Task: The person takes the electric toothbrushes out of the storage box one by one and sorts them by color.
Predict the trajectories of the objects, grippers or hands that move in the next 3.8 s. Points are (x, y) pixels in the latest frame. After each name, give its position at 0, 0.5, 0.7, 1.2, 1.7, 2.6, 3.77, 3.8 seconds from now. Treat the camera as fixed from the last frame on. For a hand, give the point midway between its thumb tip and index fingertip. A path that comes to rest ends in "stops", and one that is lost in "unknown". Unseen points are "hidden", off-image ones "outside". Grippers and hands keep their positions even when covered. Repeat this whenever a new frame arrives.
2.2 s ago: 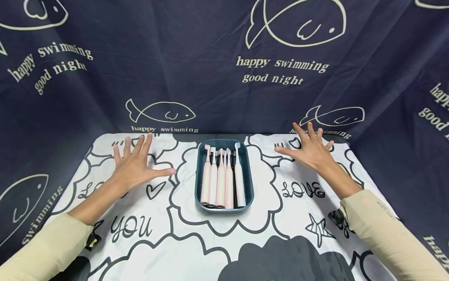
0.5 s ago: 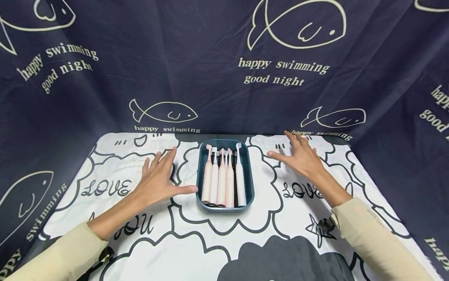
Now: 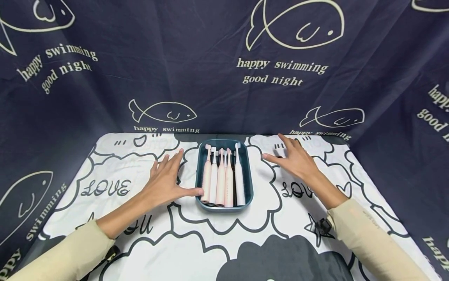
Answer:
left hand: (196, 168) (202, 171) (204, 173) (209, 174) (212, 174) (214, 178) stops
right hand: (277, 143) (272, 145) (270, 146) (267, 148) (261, 150) (252, 155) (242, 163) (242, 163)

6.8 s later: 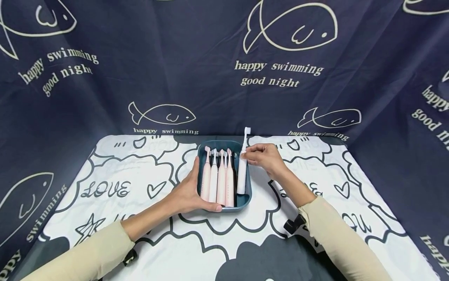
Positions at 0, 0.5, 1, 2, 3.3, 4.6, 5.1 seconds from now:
pale lavender electric toothbrush: (243, 163) (243, 162) (242, 162) (248, 154) (268, 135) (282, 129) (290, 126)
right hand: (248, 155) (248, 154) (247, 155) (255, 148) (275, 131) (291, 125) (299, 121)

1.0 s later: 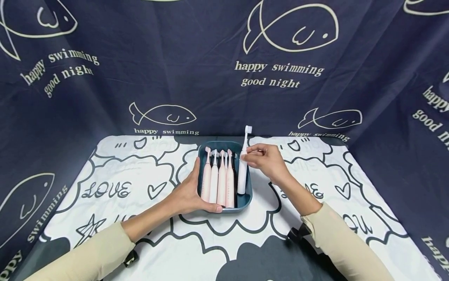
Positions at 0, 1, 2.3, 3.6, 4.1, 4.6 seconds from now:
pale lavender electric toothbrush: (243, 162) (248, 154) (269, 136) (283, 130) (291, 126) (292, 126)
right hand: (248, 155) (255, 149) (276, 132) (291, 126) (299, 122) (300, 121)

